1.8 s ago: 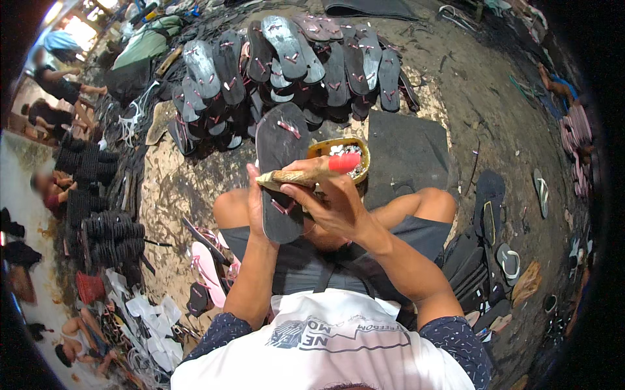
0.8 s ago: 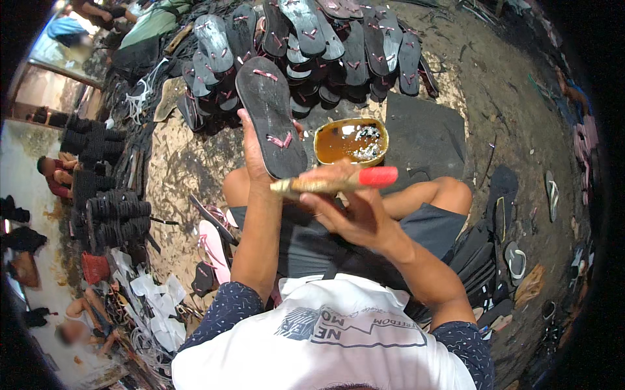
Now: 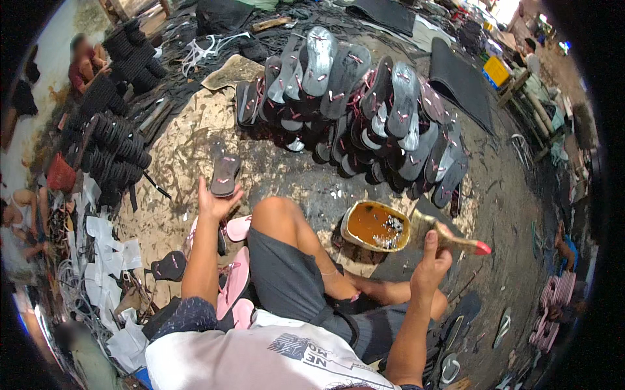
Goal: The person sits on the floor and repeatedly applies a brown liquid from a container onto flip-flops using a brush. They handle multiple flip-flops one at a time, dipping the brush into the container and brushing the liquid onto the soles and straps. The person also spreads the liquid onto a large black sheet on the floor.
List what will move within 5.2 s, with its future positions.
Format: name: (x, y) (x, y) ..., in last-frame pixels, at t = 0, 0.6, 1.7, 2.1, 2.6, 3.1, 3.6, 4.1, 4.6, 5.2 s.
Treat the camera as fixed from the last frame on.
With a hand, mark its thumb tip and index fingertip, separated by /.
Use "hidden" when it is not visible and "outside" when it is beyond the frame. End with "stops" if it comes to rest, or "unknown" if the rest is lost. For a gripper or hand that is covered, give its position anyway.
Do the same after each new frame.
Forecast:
wooden brush with red-tipped handle: (447, 237) (457, 242) (452, 232) (390, 215) (477, 242) (380, 239) (446, 209) (371, 263) (386, 266) (458, 245)
black-soled pink flip-flop: (225, 171) (255, 52) hidden hidden (289, 64) stops
black-soled pink flip-flop: hidden hidden (203, 245) (187, 213) (284, 217) (365, 229) (357, 239) (375, 200) (369, 191) (239, 148)
left hand: (201, 174)/(227, 173) (252, 81)/(249, 76) (208, 258)/(189, 247) (172, 227)/(171, 221) (272, 243)/(274, 216) (325, 207)/(352, 203) (312, 219)/(338, 211) (330, 184)/(357, 181) (325, 166)/(360, 174) (216, 145)/(240, 146)
right hand: (433, 233)/(436, 225) (448, 238)/(448, 235) (439, 236)/(443, 225) (383, 221)/(387, 216) (465, 241)/(468, 235) (366, 236)/(375, 225) (427, 202)/(428, 194) (350, 269)/(357, 255) (353, 263)/(366, 254) (447, 237)/(450, 231)

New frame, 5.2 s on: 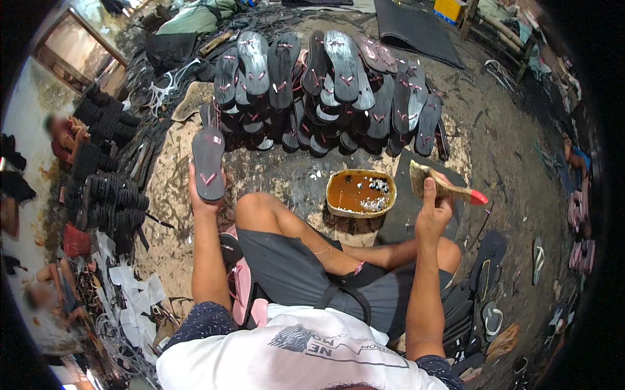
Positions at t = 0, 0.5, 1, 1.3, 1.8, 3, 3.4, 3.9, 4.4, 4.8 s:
wooden brush with red-tipped handle: (445, 186) (453, 195) (485, 214) (454, 185) (362, 177) (396, 155) (416, 142) (346, 231) (320, 246) (452, 188)
black-soled pink flip-flop: (208, 164) (239, 104) (305, 50) stops
black-soled pink flip-flop: (210, 225) (210, 225) (210, 225) (206, 227) (222, 209) (344, 223) (335, 213) (314, 162) (300, 160) (218, 180)
left hand: (192, 168)/(213, 162) (228, 141)/(230, 132) (273, 92)/(268, 86) (202, 209)/(181, 214) (210, 212)/(218, 205) (314, 198)/(336, 187) (299, 198)/(322, 187) (279, 151)/(289, 128) (270, 151)/(298, 136) (195, 188)/(218, 182)
right hand: (429, 181)/(432, 174) (439, 188)/(442, 182) (473, 206)/(475, 203) (444, 184)/(450, 174) (361, 187)/(366, 178) (371, 168)/(371, 156) (390, 145)/(392, 136) (314, 250)/(319, 231) (314, 252)/(316, 237) (441, 184)/(440, 173)

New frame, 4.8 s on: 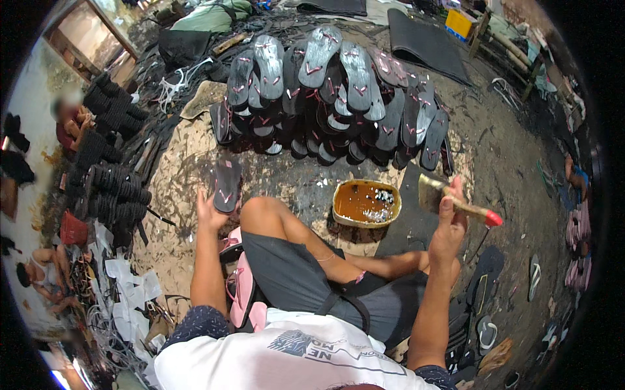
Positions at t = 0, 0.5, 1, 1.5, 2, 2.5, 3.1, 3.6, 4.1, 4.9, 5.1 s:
wooden brush with red-tipped handle: (457, 203) (450, 199) (483, 222) (436, 189) (406, 185) (407, 163) (403, 154) (340, 233) (306, 213) (441, 198) (450, 199)
black-soled pink flip-flop: (227, 180) (250, 81) hidden hidden hidden (287, 61) stops
black-soled pink flip-flop: hidden hidden hidden (220, 253) (252, 215) (305, 198) (334, 216) (307, 170) (301, 161) (209, 193) (206, 145)
left hand: (202, 186)/(226, 183) (243, 115)/(240, 105) (249, 128)/(244, 116) (212, 262)/(203, 251) (248, 240)/(235, 215) (271, 196)/(289, 180) (297, 213)/(308, 187) (282, 168)/(291, 144) (272, 162)/(288, 141) (207, 221)/(208, 214) (209, 166)/(204, 163)
right hand: (448, 198)/(446, 187) (440, 193)/(439, 183) (475, 216)/(472, 211) (426, 185)/(423, 183) (393, 194)/(396, 186) (393, 162)/(388, 157) (382, 160)/(382, 148) (317, 245)/(318, 230) (293, 226)/(296, 213) (427, 195)/(435, 182) (439, 197)/(444, 187)

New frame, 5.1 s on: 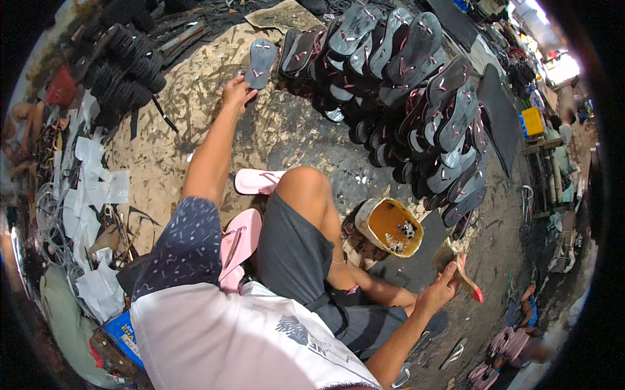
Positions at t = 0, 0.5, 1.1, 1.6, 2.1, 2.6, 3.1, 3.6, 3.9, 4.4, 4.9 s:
wooden brush with red-tipped handle: (459, 271) (461, 269) (444, 262) (433, 244) (456, 215) (460, 243) (386, 277) (395, 251) (488, 275) (461, 238) (458, 255)
black-soled pink flip-flop: (262, 181) (262, 181) (261, 183) (291, 169) (411, 251) (417, 257) (424, 219) (412, 182) (315, 114) (216, 167) (217, 103)
left hand: (246, 86)/(242, 79) (250, 76)/(244, 69) (256, 184)/(264, 165) (263, 187)/(266, 158) (369, 205)/(392, 204) (371, 221)/(394, 212) (384, 178)/(411, 186) (369, 151)/(398, 162) (277, 100)/(309, 97) (199, 168)/(223, 167) (208, 123)/(203, 119)
right hand: (455, 265)/(460, 257) (453, 260)/(457, 254) (432, 254)/(432, 251) (421, 247)/(427, 240) (433, 222)/(440, 214) (461, 239)/(465, 227) (369, 277)/(376, 264) (379, 243)/(394, 235) (477, 269)/(486, 253) (457, 232)/(463, 222) (453, 250)/(456, 242)

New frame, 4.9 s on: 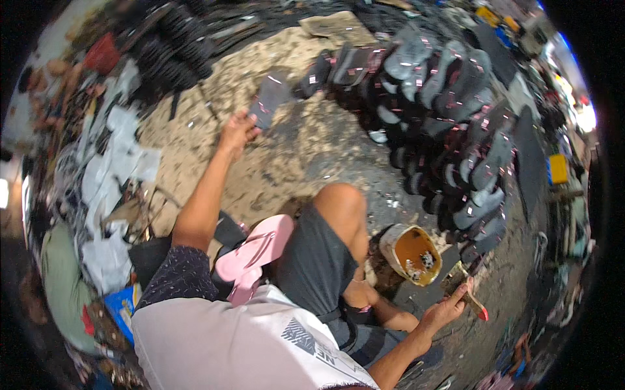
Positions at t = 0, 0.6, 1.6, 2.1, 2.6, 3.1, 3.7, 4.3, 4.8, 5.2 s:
wooden brush with red-tipped handle: (469, 292) (478, 342) (426, 249) (482, 311) (471, 277) (509, 269) (475, 273) (449, 292) (496, 296) (494, 230)
black-soled pink flip-flop: (268, 100) (302, 60) stops
black-soled pink flip-flop: (254, 247) (254, 247) (271, 159) (353, 200) (399, 263) (401, 247) (438, 255) (457, 230) (449, 214) (411, 194)
left hand: (253, 118)/(248, 113) (298, 96)/(278, 76) (256, 158)/(268, 144) (338, 201)/(353, 183) (396, 249)/(414, 241) (381, 232)/(406, 238) (443, 231)/(462, 226) (455, 223)/(471, 198) (438, 210)/(456, 195) (382, 179)/(412, 150)
right hand: (465, 287)/(469, 280) (478, 331)/(479, 329) (418, 254)/(425, 250) (473, 299)/(476, 293) (456, 280)/(462, 270) (489, 269)/(501, 261) (445, 274)/(461, 266) (448, 283)/(473, 277) (484, 278)/(493, 264) (481, 224)/(493, 204)

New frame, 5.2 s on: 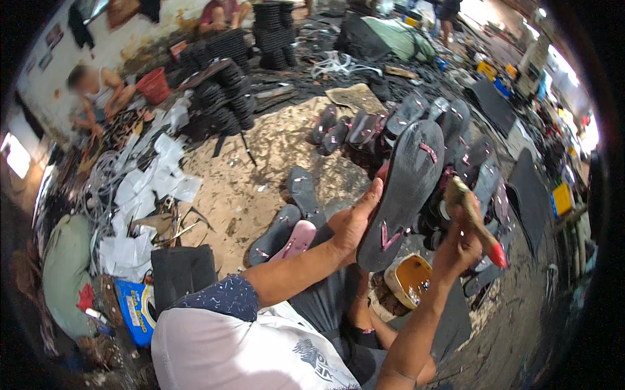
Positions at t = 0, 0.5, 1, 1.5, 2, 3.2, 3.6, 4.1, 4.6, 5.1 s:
wooden brush with red-tipped handle: (476, 222) (491, 285) (430, 244) (447, 217) (407, 215) (411, 234) (456, 244) (462, 344) (479, 341) (470, 309)
black-soled pink flip-flop: (401, 195) (235, 161) (295, 152) (396, 167) (406, 169) (417, 168) (410, 160) (343, 123) (360, 123) (360, 123)
left hand: (377, 176)/(399, 165) (208, 163)/(242, 153) (276, 175)/(287, 172) (368, 204)/(372, 186) (385, 219)/(382, 193) (387, 215)/(385, 185) (368, 195)/(371, 173) (321, 133)/(319, 131) (311, 142)/(306, 137) (305, 197)/(289, 202)
right hand: (462, 217)/(471, 203) (491, 280)/(500, 278) (416, 243)/(423, 228) (431, 206)/(444, 190) (413, 216)/(423, 194) (413, 230)/(427, 211) (446, 236)/(459, 225) (460, 333)/(466, 331) (473, 331)/(477, 331) (476, 311)/(474, 305)

